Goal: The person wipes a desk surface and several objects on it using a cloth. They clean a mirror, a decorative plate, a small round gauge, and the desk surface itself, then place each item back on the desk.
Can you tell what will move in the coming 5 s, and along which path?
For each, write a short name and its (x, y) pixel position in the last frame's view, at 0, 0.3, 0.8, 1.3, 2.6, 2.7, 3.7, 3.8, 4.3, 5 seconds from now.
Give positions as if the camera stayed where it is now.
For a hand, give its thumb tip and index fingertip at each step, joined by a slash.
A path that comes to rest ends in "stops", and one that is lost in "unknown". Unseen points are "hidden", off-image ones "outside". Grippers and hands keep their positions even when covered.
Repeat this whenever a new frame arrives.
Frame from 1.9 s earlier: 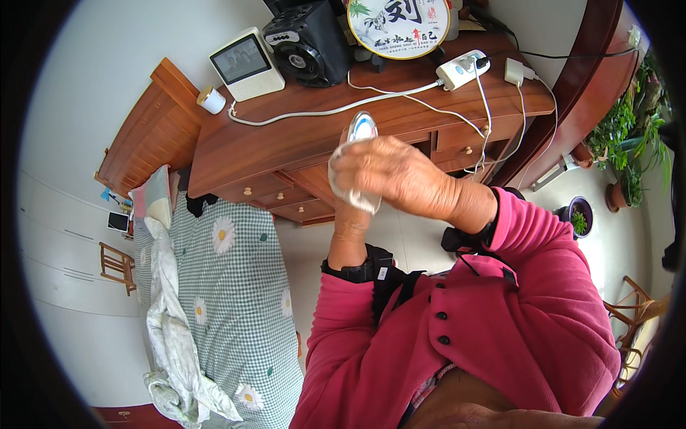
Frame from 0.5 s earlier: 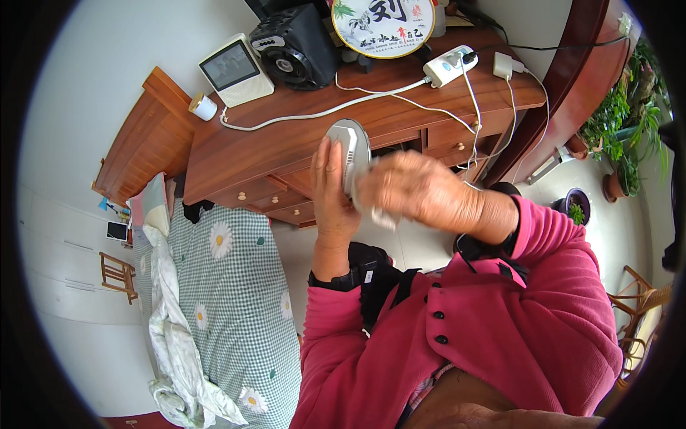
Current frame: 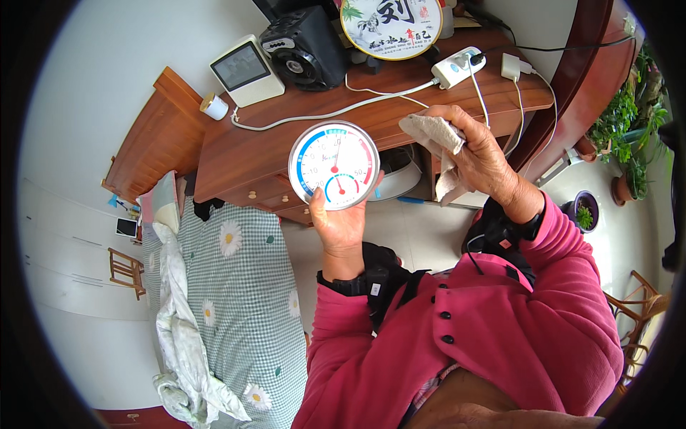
round thermometer gauge: (334, 165) (348, 169) (346, 164) (339, 165) (377, 221) (378, 222) (374, 214) stops
beige cleaning cloth: (437, 142) (412, 130) (401, 183) (403, 181) (335, 79) (337, 78) (272, 113) (269, 97) (364, 131) (261, 143)
left hand: (319, 190)/(327, 152) (324, 189)/(336, 157) (325, 181)/(337, 155) (323, 184)/(333, 158) (360, 230)/(369, 218) (361, 230)/(370, 218) (361, 223)/(368, 209) stops
right hand: (436, 143)/(420, 116) (414, 128)/(396, 102) (397, 185)/(384, 168) (401, 182)/(384, 161) (345, 79)/(323, 69) (345, 79)/(325, 69) (276, 108)/(261, 105) (274, 92)/(260, 89) (382, 138)/(355, 119) (273, 144)/(261, 149)

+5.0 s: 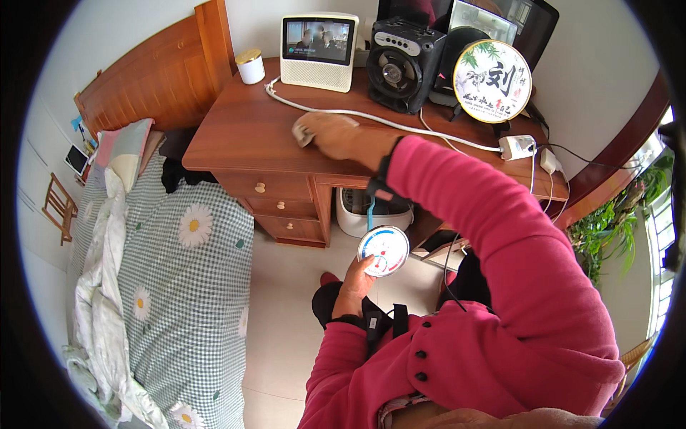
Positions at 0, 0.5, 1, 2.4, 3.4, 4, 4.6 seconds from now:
round thermometer gauge: (384, 251) (384, 250) (386, 251) (381, 251) (403, 236) stops
beige cleaning cloth: (302, 132) (420, 138) (440, 171) (498, 142) (434, 135) (429, 164) (432, 137)
left hand: (371, 256)/(374, 243) (373, 254)/(376, 243) (376, 255)/(378, 243) (370, 255)/(373, 243) (393, 237)/(398, 228) stops
right hand: (316, 139)/(298, 139) (430, 152)/(411, 125) (438, 168)/(432, 157) (501, 133)/(496, 121) (434, 129)/(431, 126) (428, 153)/(420, 146) (435, 124)/(431, 118)

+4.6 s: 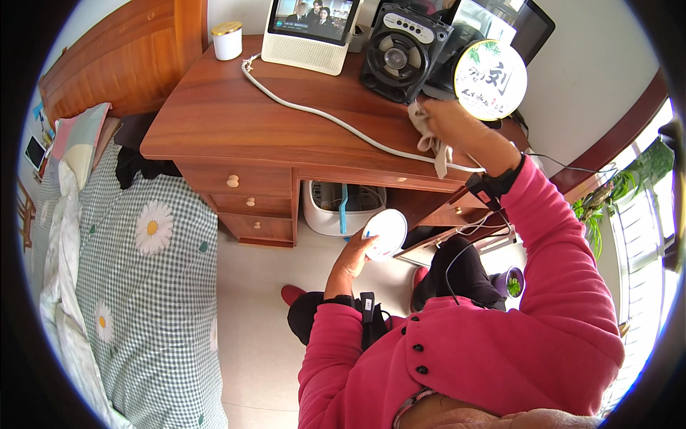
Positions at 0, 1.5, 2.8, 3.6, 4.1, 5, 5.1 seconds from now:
beige cleaning cloth: (427, 131) (378, 107) (321, 92) (285, 80) (361, 77) (400, 147) (401, 147)
right hand: (432, 117)/(427, 111) (381, 101)/(375, 92) (329, 88)/(308, 85) (292, 76)/(272, 70) (361, 73)/(341, 64) (401, 146)/(389, 139) (402, 148)/(390, 139)

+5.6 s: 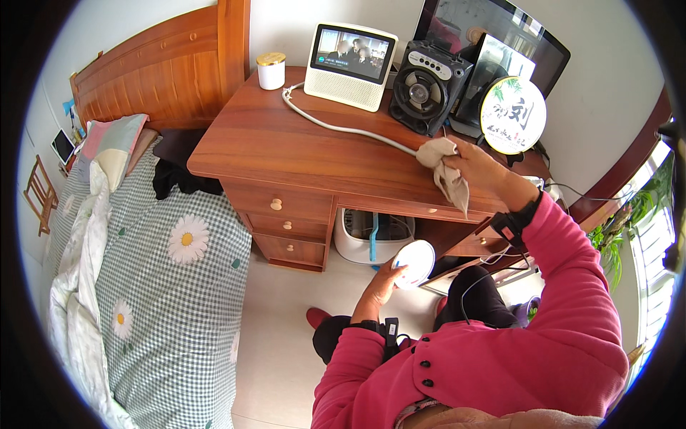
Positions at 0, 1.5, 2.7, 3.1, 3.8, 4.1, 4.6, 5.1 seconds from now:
round thermometer gauge: (414, 264) (416, 262) (415, 263) (414, 263) (409, 259) (411, 260) (405, 263) (397, 277)
beige cleaning cloth: (443, 166) (220, 200) (249, 106) (242, 213) (343, 157) (344, 171) (475, 179) (331, 218)
left hand: (405, 266)/(407, 255) (407, 265)/(410, 252) (409, 267)/(412, 252) (407, 265)/(410, 253) (403, 260)/(403, 247) (403, 261)/(405, 249) (396, 265)/(397, 255) (394, 264)/(393, 256)
right hand: (444, 161)/(437, 147) (226, 214)/(217, 203) (263, 117)/(253, 104) (255, 200)/(233, 200) (371, 162)/(348, 149) (360, 184)/(348, 163) (484, 196)/(477, 173) (363, 232)/(345, 218)

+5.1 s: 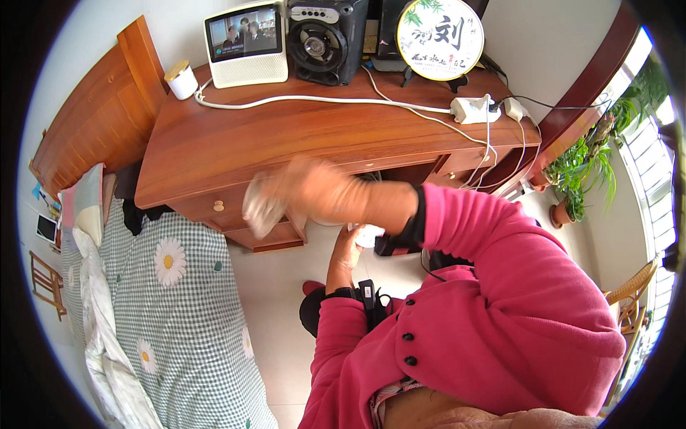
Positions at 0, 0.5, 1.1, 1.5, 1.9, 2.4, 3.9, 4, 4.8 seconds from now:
round thermometer gauge: (368, 235) (372, 220) (371, 201) (358, 230) (336, 252) (339, 246) stops
beige cleaning cloth: (263, 206) (370, 130) (277, 255) (416, 140) (375, 113) (355, 83) (301, 100) (302, 100) (373, 98)
left hand: (360, 223)/(359, 214) (362, 223)/(363, 215) (351, 225)/(353, 215) (347, 233)/(347, 225) (326, 256)/(328, 244) (328, 252)/(329, 240) stops
right hand: (299, 209)/(275, 202) (389, 144)/(376, 114) (313, 238)/(281, 231) (423, 157)/(415, 129) (381, 134)/(370, 102) (370, 91)/(349, 79) (322, 105)/(296, 94) (322, 106)/(297, 95) (390, 99)/(373, 96)

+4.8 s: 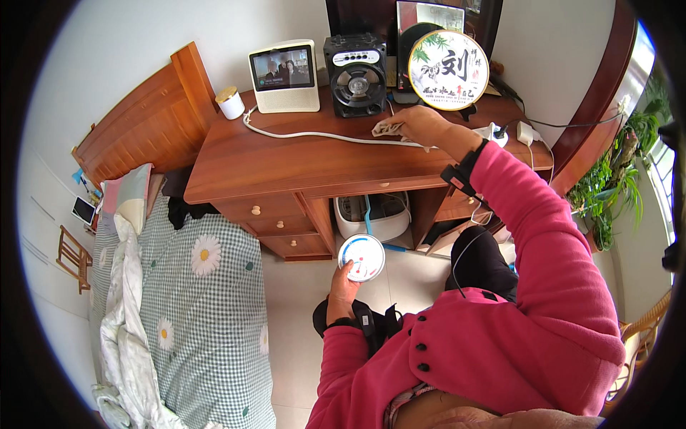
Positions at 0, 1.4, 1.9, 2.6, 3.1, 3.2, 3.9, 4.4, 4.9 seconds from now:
round thermometer gauge: (361, 257) (275, 154) (236, 151) (288, 80) (292, 75) (285, 76) (187, 145) (170, 170) (301, 261)
beige cleaning cloth: (388, 128) (407, 129) (418, 128) (418, 128) (418, 128) (418, 128) (418, 128) (418, 128) (405, 130)
black portable speaker: (357, 75) (357, 75) (357, 75) (347, 75) (340, 72) (335, 70) (240, 128) (226, 142) (225, 142)
left hand: (351, 262)/(353, 251) (261, 164)/(260, 150) (233, 150)/(224, 150) (270, 91)/(278, 79) (276, 84)/(285, 72) (269, 86)/(276, 74) (173, 161)/(183, 145) (159, 186)/(165, 169) (283, 267)/(293, 248)
right hand: (406, 129)/(392, 126) (403, 149)/(398, 131) (396, 106)/(400, 85) (364, 107)/(383, 77) (357, 109)/(376, 72) (351, 107)/(370, 68) (266, 172)/(284, 116) (269, 174)/(270, 124) (413, 152)/(407, 127)

